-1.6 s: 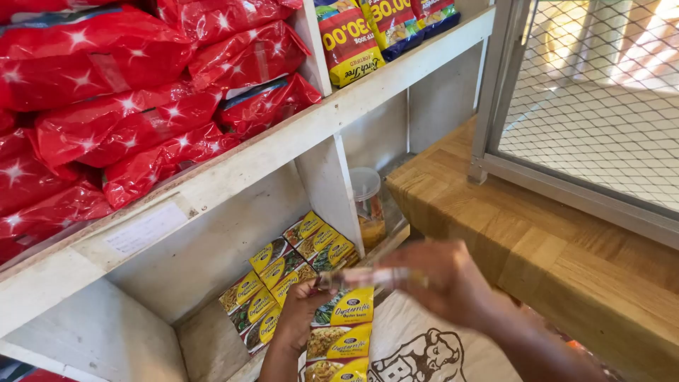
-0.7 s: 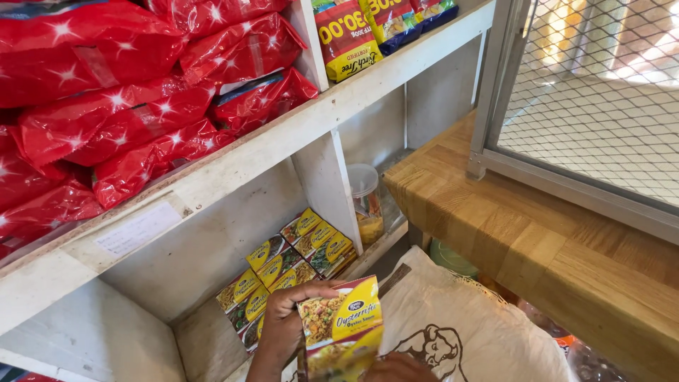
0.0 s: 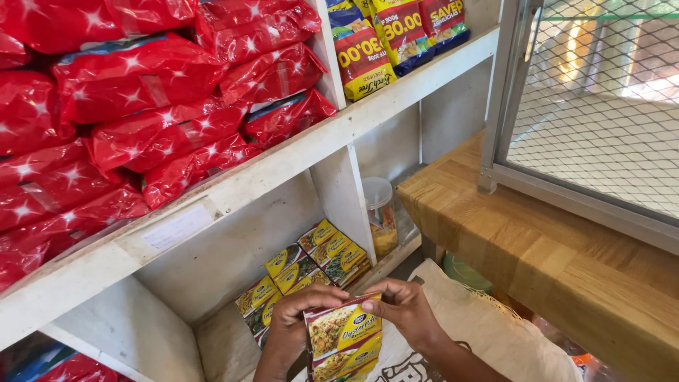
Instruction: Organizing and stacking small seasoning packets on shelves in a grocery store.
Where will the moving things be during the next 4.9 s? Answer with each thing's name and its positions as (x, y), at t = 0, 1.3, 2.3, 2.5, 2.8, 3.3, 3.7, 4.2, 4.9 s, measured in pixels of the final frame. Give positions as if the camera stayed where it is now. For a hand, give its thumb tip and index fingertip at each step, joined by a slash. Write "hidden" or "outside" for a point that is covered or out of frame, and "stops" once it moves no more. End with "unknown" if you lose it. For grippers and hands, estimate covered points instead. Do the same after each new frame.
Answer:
strip of yellow oyster sauce sachets: (344, 342) (348, 295) (389, 365) (393, 367) (402, 377) (406, 370) (402, 366) (367, 338) (356, 359)
left hand: (335, 316)/(340, 304) (325, 264)/(313, 248) (358, 336)/(374, 333) (356, 328)/(370, 319) (356, 326)/(376, 327) (354, 338)/(378, 331) (388, 346)/(386, 330) (327, 297)/(332, 294) (318, 328)/(326, 322)
right hand: (366, 304)/(363, 300) (344, 260)/(340, 250) unknown

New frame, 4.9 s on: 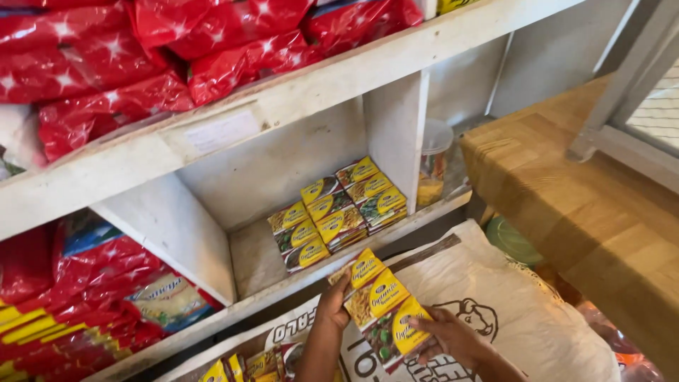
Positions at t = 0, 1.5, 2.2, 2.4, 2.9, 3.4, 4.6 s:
strip of yellow oyster sauce sachets: (382, 308) (291, 244) (296, 244) (295, 238) (296, 238) (286, 229) (286, 229)
strip of yellow oyster sauce sachets: hidden hidden hidden hidden hidden (308, 361) outside
left hand: (349, 270)/(357, 265) (279, 233)/(269, 222) (284, 240)/(269, 219) (282, 236)/(259, 233) (298, 247)/(279, 232) (287, 265)/(273, 250) (316, 354)/(309, 342)
right hand: (412, 319)/(404, 322) (328, 270)/(326, 268) (326, 287)/(331, 270) (312, 285)/(312, 258) (317, 281)/(322, 252) (334, 294)/(332, 277) (332, 361)/(324, 326)

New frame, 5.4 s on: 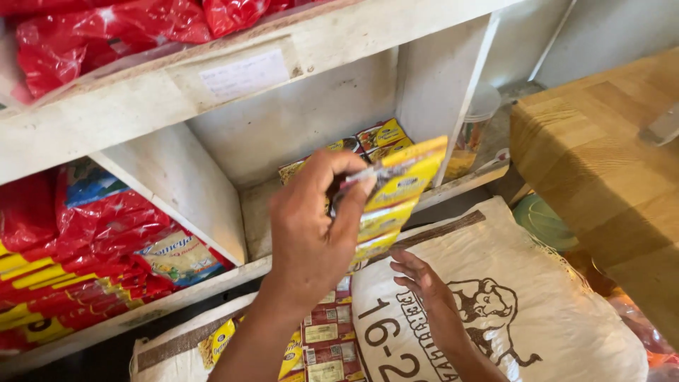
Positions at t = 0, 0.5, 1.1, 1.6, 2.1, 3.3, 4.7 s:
strip of yellow oyster sauce sachets: (380, 218) (464, 170) (476, 205) (466, 229) (463, 248) (584, 117) (451, 247)
left hand: (365, 176)/(358, 169) outside (472, 109)/(459, 91) (438, 179)/(434, 165) (397, 214)/(396, 193) unknown
right hand: (429, 273)/(399, 255) (476, 265)/(436, 243) (527, 250)/(493, 247) (495, 211)/(482, 200) (494, 209)/(487, 206) outside (473, 211)/(458, 210)

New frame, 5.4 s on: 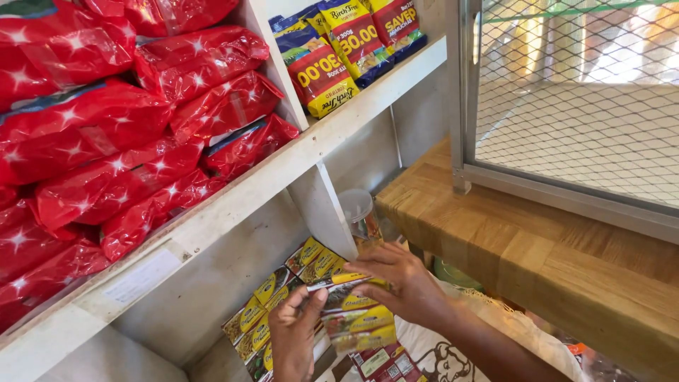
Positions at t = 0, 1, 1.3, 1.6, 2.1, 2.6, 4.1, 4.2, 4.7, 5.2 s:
strip of yellow oyster sauce sachets: (361, 324) (354, 343) (351, 342) (348, 339) (352, 361) (367, 367) (324, 345) (325, 343) (328, 346) (339, 343)
left hand: (321, 292)/(325, 288) (326, 316)/(329, 309) (321, 315)/(325, 309) (312, 312)/(315, 305) (322, 334)/(314, 331) (332, 340)/(323, 325) (268, 310)/(268, 312) (269, 314)/(269, 316) (280, 321)/(279, 320) (315, 320)/(305, 306)
right hand: (357, 294)/(349, 263) (353, 321)/(356, 302) (355, 328)/(350, 294) (351, 320)/(352, 286) (356, 317)/(361, 311) (364, 324)/(362, 313) (331, 311)/(330, 271) (331, 313)/(332, 277) (336, 309)/(342, 298) (343, 301)/(347, 297)

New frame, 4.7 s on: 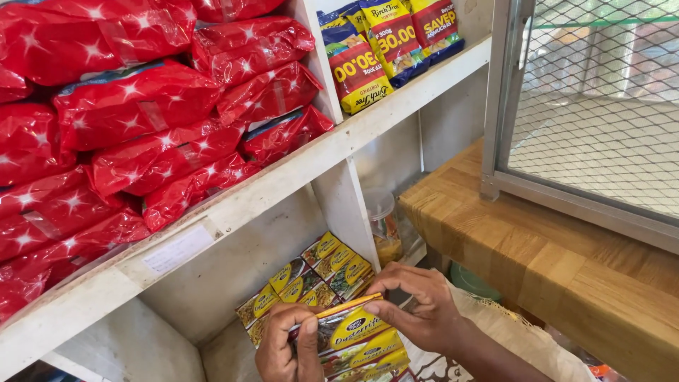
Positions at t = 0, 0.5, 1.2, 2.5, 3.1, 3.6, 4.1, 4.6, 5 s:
strip of yellow oyster sauce sachets: (359, 344) (370, 342) (358, 318) (383, 306) (394, 355) (382, 356) (380, 336) (395, 361) (391, 373)
left hand: (309, 314)/(308, 313) (345, 316)/(337, 301) (326, 260)/(320, 250) (376, 340)/(371, 316) (371, 328)/(369, 325) (362, 314)/(356, 306) (382, 374)/(371, 333) (353, 334)/(373, 328) (338, 349)/(357, 343)
right hand: (369, 307)/(374, 296) (375, 299)/(379, 295) (362, 304)/(355, 301) (371, 264)/(371, 263) (386, 303)/(390, 306) (393, 340)/(370, 300) (378, 292)/(363, 272) (378, 304)/(370, 304) outside

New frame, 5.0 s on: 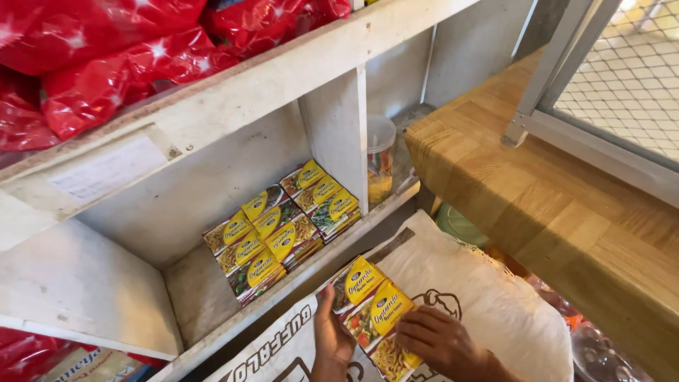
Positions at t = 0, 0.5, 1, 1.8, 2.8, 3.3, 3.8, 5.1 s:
strip of yellow oyster sauce sachets: (378, 318) (373, 322) (356, 318) (260, 302) (246, 264) (253, 266) (255, 263) (230, 256)
left hand: (323, 290)/(342, 284) (357, 308)/(353, 298) (343, 301)/(331, 282) (223, 278)/(224, 277) (230, 254)/(229, 249) (231, 263)/(222, 256) (251, 261)/(233, 252) outside
right hand: (413, 352)/(399, 336) (431, 267)/(414, 248) (378, 325)/(375, 290) (298, 302)/(296, 305) (264, 255)/(260, 243) (281, 241)/(273, 228) (283, 246)/(286, 224) outside

